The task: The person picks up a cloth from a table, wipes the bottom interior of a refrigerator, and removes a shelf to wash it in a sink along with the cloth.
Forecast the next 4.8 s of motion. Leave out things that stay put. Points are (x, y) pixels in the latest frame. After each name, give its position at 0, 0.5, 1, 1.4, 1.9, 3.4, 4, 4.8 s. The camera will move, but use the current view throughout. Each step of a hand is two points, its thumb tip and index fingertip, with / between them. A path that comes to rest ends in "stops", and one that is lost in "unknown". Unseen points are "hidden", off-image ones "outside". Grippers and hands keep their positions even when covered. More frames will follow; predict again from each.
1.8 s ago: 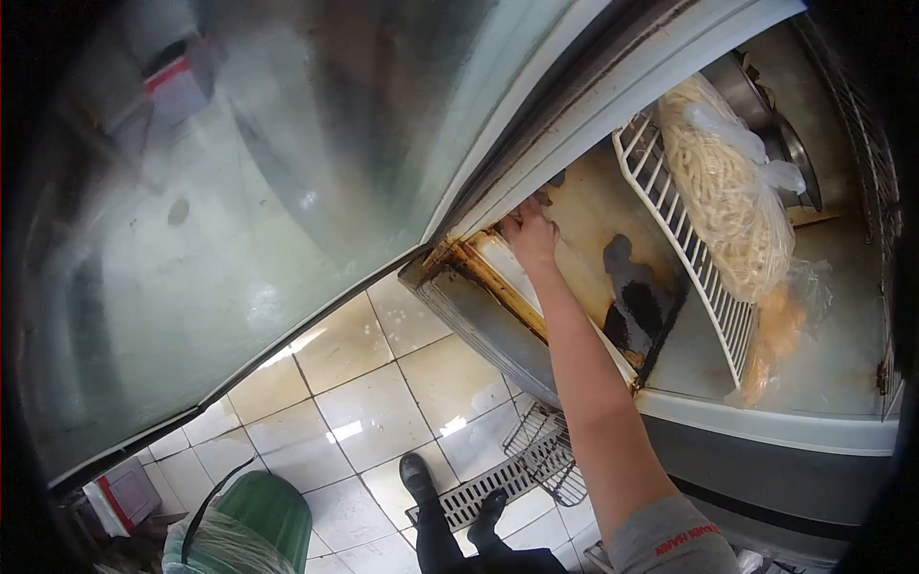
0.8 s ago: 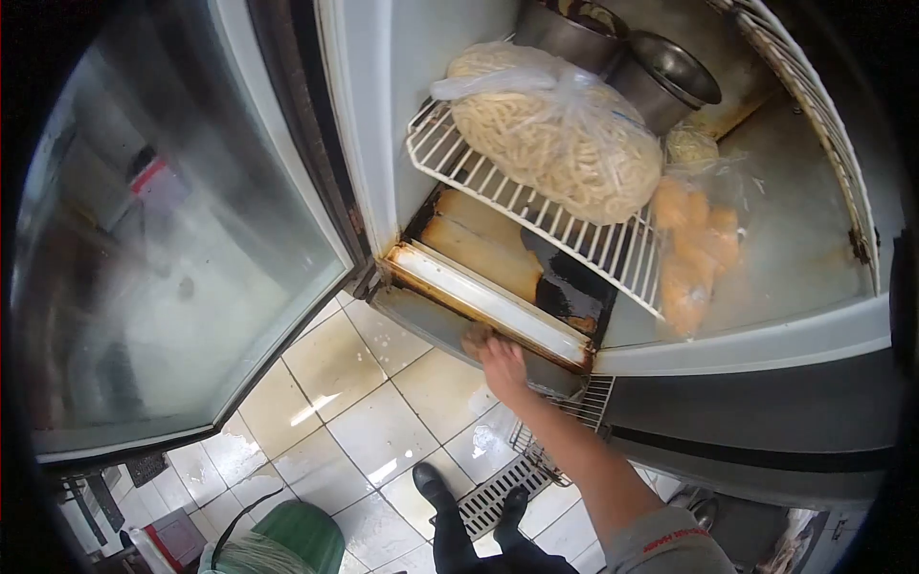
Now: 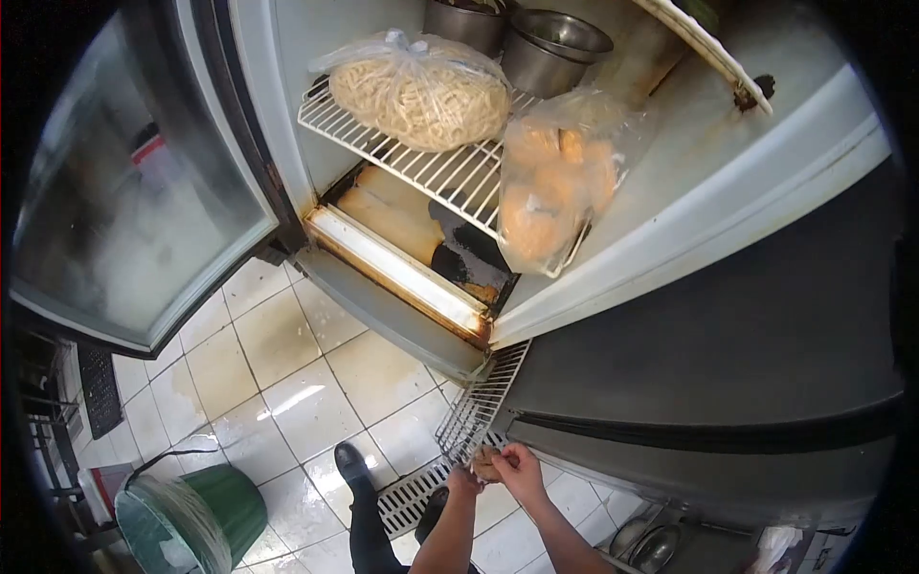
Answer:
brown cloth: (485, 464) (462, 468) (396, 550) (339, 573) (310, 466) (399, 350) outside hidden
wire shelf: (481, 406) (436, 449) (336, 482) (303, 424) (347, 339) (417, 241) stops
left hand: (462, 462)/(469, 456) (386, 519)/(390, 510) (268, 569)/(272, 557) (174, 521)/(180, 504) (201, 351)/(214, 341) (285, 507)/(279, 489) outside outside
right hand: (496, 458)/(502, 457) (453, 439)/(459, 449) (389, 528)/(388, 514) (344, 553)/(349, 519) (329, 449)/(327, 430) (418, 343)/(418, 334) outside unknown

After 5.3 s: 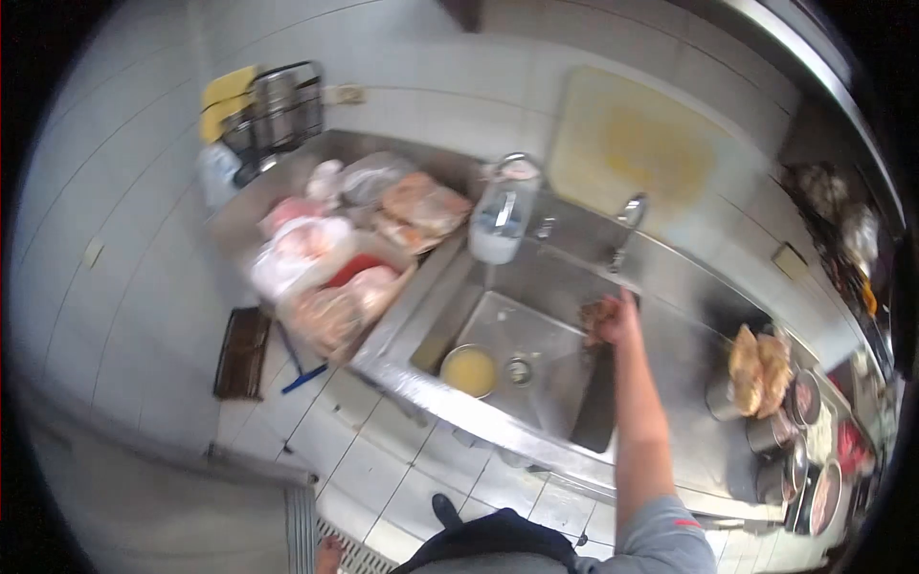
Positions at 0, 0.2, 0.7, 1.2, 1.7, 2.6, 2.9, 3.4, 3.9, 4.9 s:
brown cloth: (593, 320) (591, 306) (584, 284) (529, 347) (524, 348) (515, 351) (515, 349) (514, 346) (534, 324) (547, 322)
left hand: (338, 541)/(335, 537) (349, 508)/(348, 503) (384, 570)/(382, 564) (403, 563)/(398, 557) outside (390, 572)/(386, 568) outside outside outside/(385, 571) (539, 346)/(505, 286)
right hand: (627, 287)/(604, 295) (626, 271)/(596, 282) (600, 255)/(602, 261) (542, 310)/(541, 303) (519, 315)/(524, 315) (530, 309)/(527, 303) (512, 325)/(515, 320) (537, 305)/(541, 298) (550, 281)/(553, 286) (564, 286)/(553, 286)

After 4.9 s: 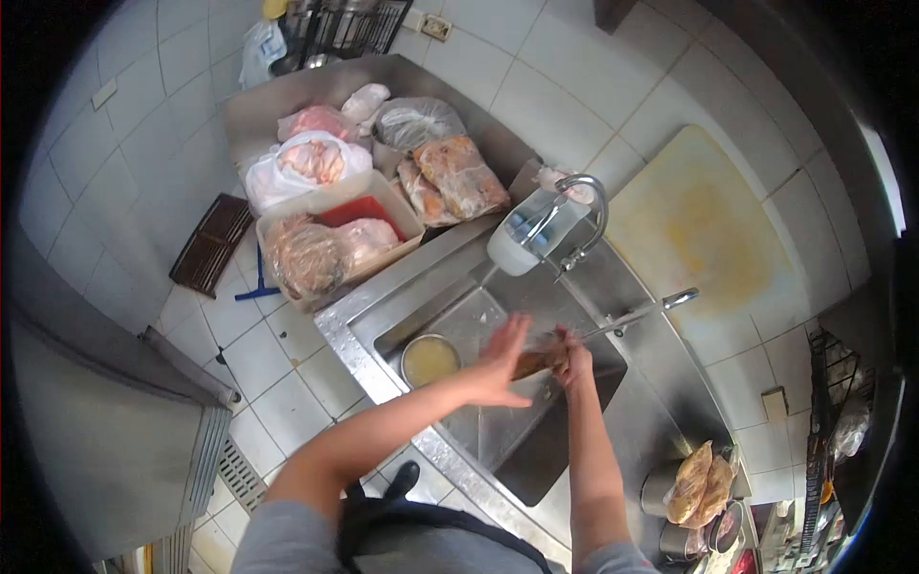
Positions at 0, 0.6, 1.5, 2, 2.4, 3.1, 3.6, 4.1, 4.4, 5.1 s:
brown cloth: (536, 362) (589, 370) (538, 365) (531, 365) (517, 368) (529, 340) (575, 290) (562, 237) (523, 242) (528, 245)
left hand: (526, 399)/(520, 321) (568, 364)/(562, 357) (555, 336)/(554, 337) (558, 353)/(554, 356) (543, 345)/(534, 349) (529, 326)/(527, 320) (542, 264)/(550, 252) (521, 210)/(521, 211) (518, 222)/(515, 215) (520, 286)/(526, 271)
right hand: (569, 334)/(558, 328) (637, 369)/(628, 360) (563, 368)/(548, 364) (528, 379)/(529, 370) (519, 377)/(526, 373) (527, 349)/(535, 338) (566, 274)/(579, 271) (557, 228)/(569, 223) (517, 248)/(528, 229) (528, 352)/(529, 354)

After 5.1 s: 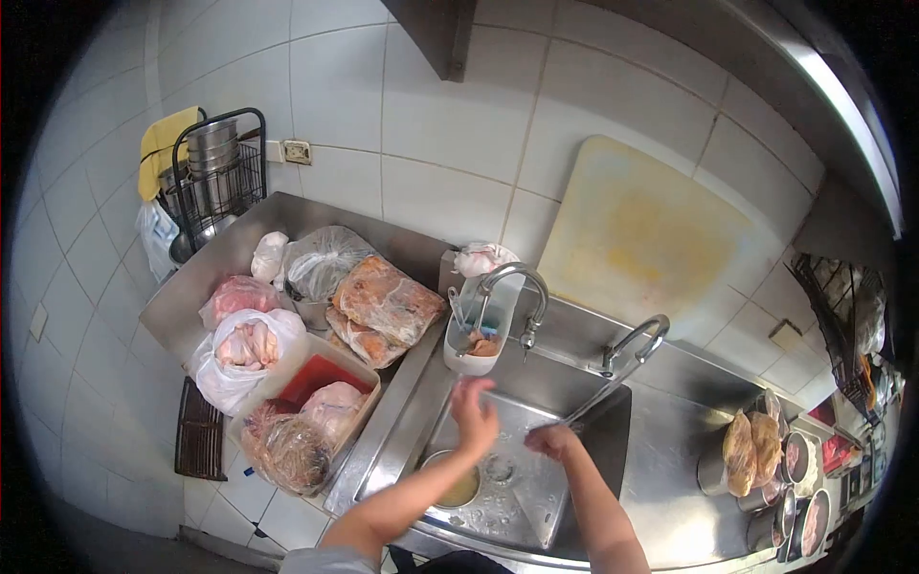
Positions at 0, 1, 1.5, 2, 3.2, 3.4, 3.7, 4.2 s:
left hand: (490, 403)/(489, 387) (559, 413)/(556, 424) (545, 420)/(553, 431) (550, 442)/(550, 445) unknown
right hand: (529, 439)/(531, 440) (554, 417)/(539, 419) (545, 427)/(534, 426) (572, 437)/(574, 434) unknown

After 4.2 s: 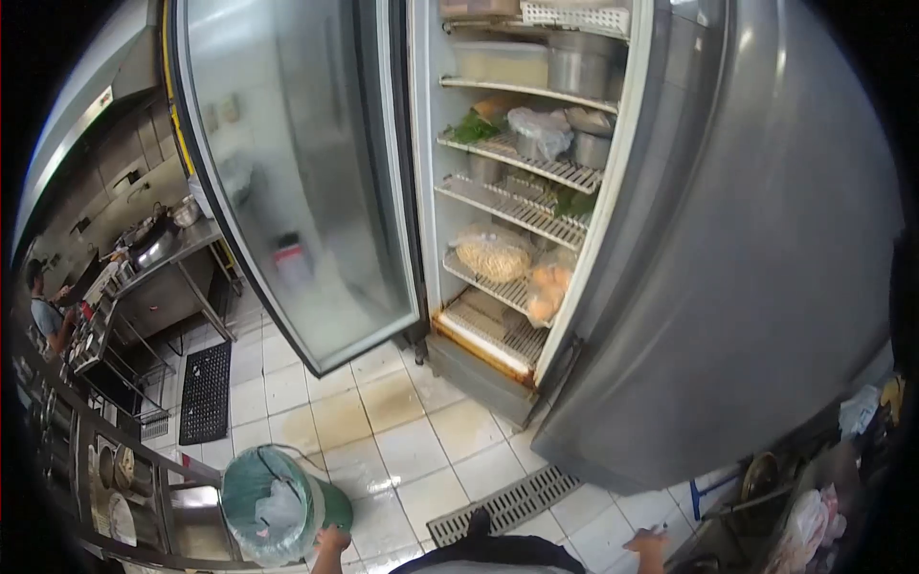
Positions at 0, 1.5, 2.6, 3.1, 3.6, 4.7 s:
glass refrigerator door: (294, 165) (294, 165) (304, 118) (357, 105) (496, 116) hidden
left hand: (350, 535)/(336, 528) (204, 245)/(230, 251) (205, 262)/(239, 263) (286, 277)/(332, 297) (501, 281)/(506, 277) (697, 523)/(694, 520)
right hand: (617, 542)/(636, 531) (537, 485)/(542, 482) outside (557, 559)/(558, 557) outside outside

